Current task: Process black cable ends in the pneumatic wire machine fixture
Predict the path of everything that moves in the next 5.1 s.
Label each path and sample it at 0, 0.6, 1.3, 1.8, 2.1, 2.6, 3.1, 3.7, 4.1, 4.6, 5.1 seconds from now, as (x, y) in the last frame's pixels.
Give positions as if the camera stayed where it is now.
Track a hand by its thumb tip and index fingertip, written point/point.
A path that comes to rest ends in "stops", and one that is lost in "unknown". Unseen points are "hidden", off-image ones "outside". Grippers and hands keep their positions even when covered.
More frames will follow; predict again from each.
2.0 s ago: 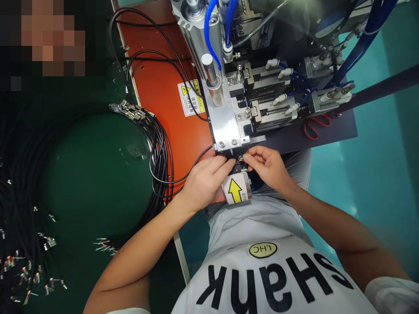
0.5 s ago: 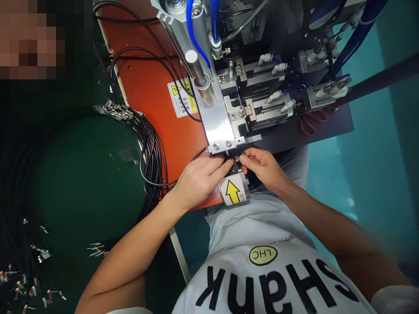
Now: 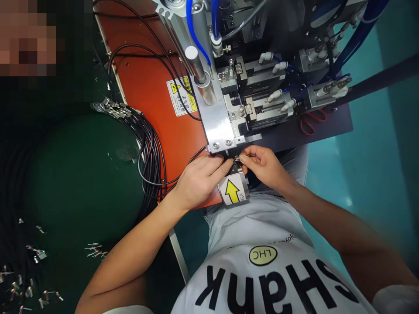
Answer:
left hand: (220, 170)/(233, 161) (222, 174)/(231, 162) (227, 180)/(232, 168) (220, 174)/(233, 163) stops
right hand: (238, 156)/(241, 160) (247, 158)/(245, 162) (243, 166)/(245, 170) (238, 157)/(241, 161) (238, 157)/(242, 160) (238, 156)/(241, 160) (245, 157)/(243, 159) (241, 155)/(242, 159) (240, 156)/(242, 159) (246, 157)/(247, 158) (242, 156)/(243, 157)

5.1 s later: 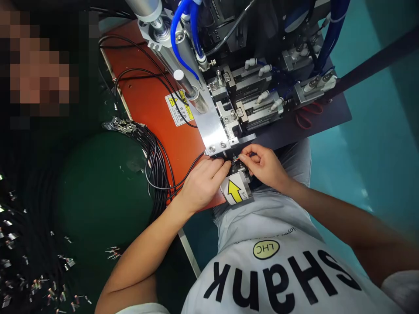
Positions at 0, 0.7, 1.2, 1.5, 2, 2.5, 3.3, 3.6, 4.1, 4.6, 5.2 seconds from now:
black cable with stripped wire ends: hidden hidden hidden hidden hidden hidden hidden (167, 205) (161, 209) (159, 215) (152, 219)
left hand: (222, 172)/(233, 162) (221, 172)/(231, 163) (222, 174)/(229, 162) (218, 179)/(227, 163) (207, 191)/(209, 171) (204, 193)/(208, 174) (160, 249)/(175, 234) (165, 222)/(175, 218) (164, 228)/(167, 229) (162, 221)/(164, 225) (195, 217)/(202, 202)
right hand: (239, 155)/(240, 157) (237, 154)/(240, 158) (245, 157)/(241, 157) (234, 153)/(239, 159) (232, 155)/(238, 161) (257, 163)/(252, 166) (267, 180)/(263, 176) (250, 200)/(248, 199) (249, 213)/(249, 214) (249, 222)/(251, 222) (245, 201)/(237, 189)

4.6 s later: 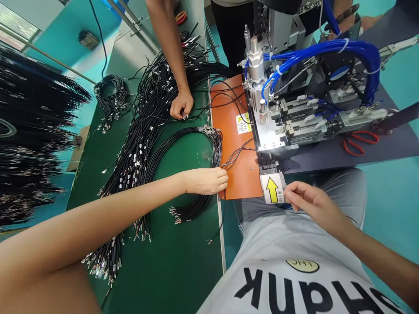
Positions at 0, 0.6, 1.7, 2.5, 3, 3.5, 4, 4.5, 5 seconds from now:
black cable with stripped wire ends: (221, 181) (224, 174) (225, 175) (231, 168) (232, 168) (234, 167) stops
left hand: (221, 184)/(221, 188) (247, 182)/(252, 176) (265, 175)/(272, 169) (276, 174)/(278, 168) (275, 170)/(275, 167) (273, 167)/(271, 167) (274, 167)/(270, 169) stops
right hand: (286, 193)/(286, 200) (284, 182)/(278, 174) (277, 166)/(275, 169) (276, 170)/(279, 174) (274, 170)/(277, 174) (273, 169)/(276, 173) (274, 169)/(276, 173) (278, 165)/(278, 167) (282, 167)/(282, 170)

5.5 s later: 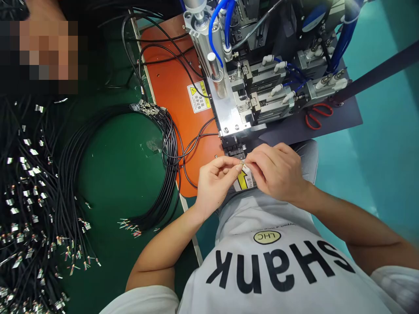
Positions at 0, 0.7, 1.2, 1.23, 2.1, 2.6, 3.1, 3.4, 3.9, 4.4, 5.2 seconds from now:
black cable with stripped wire ends: (185, 172) (185, 172) (185, 172) (185, 172) (179, 165) (182, 162) (182, 161) (181, 161) (180, 161) (179, 161) (181, 164)
left hand: (244, 167)/(242, 165) (241, 165)/(240, 168) (243, 166)/(240, 167) (243, 166)/(240, 167) (228, 155)/(239, 147) stops
right hand: (251, 162)/(251, 165) (250, 162)/(245, 163) (246, 163)/(245, 166) (246, 163)/(245, 166) (243, 142)/(246, 145) stops

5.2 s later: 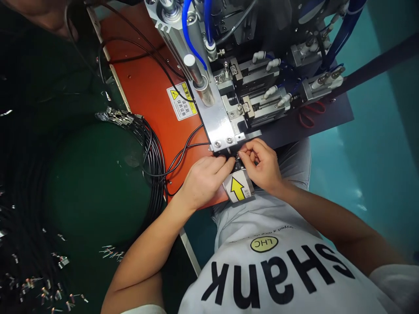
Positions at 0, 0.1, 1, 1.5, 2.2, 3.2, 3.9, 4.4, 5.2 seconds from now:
black cable with stripped wire ends: (168, 190) (166, 190) (169, 191) (168, 192) (168, 191) (168, 176) (166, 153) stops
black cable with stripped wire ends: hidden hidden hidden hidden hidden hidden (150, 197) (152, 206) (164, 190)
left hand: (224, 169)/(235, 160) (224, 169)/(236, 160) (226, 166)/(236, 159) (228, 172)/(238, 156) (226, 173)/(235, 159) (199, 185)/(213, 168) (154, 225)/(163, 223) (176, 229)/(182, 228) (220, 209)/(221, 199)
right hand: (242, 153)/(242, 156) (241, 152)/(242, 155) (248, 156)/(245, 159) (243, 150)/(244, 155) (239, 152)/(242, 156) (264, 155)/(257, 160) (265, 177)/(261, 175) (275, 184)/(268, 182) (268, 182)/(263, 182)

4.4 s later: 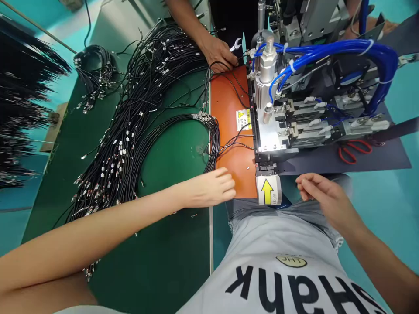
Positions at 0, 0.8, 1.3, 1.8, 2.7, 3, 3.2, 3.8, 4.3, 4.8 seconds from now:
black cable with stripped wire ends: (215, 171) (225, 163) (224, 165) (228, 167) (231, 161) stops
left hand: (225, 190)/(226, 194) (256, 189)/(257, 184) (256, 177)/(255, 171) (269, 175)/(273, 172) (272, 172)/(273, 171) (271, 176)/(271, 174) (272, 176)/(271, 173) (274, 167)/(272, 167) (275, 174)/(274, 173) (279, 176)/(275, 174)
right hand: (304, 181)/(297, 183) (298, 178)/(293, 181) (277, 177)/(273, 177) (281, 177)/(281, 171) (283, 183)/(276, 173) (282, 172)/(282, 171) (276, 171)/(277, 173) (277, 172)/(278, 177) (279, 170)/(281, 172) (277, 176)/(278, 177)

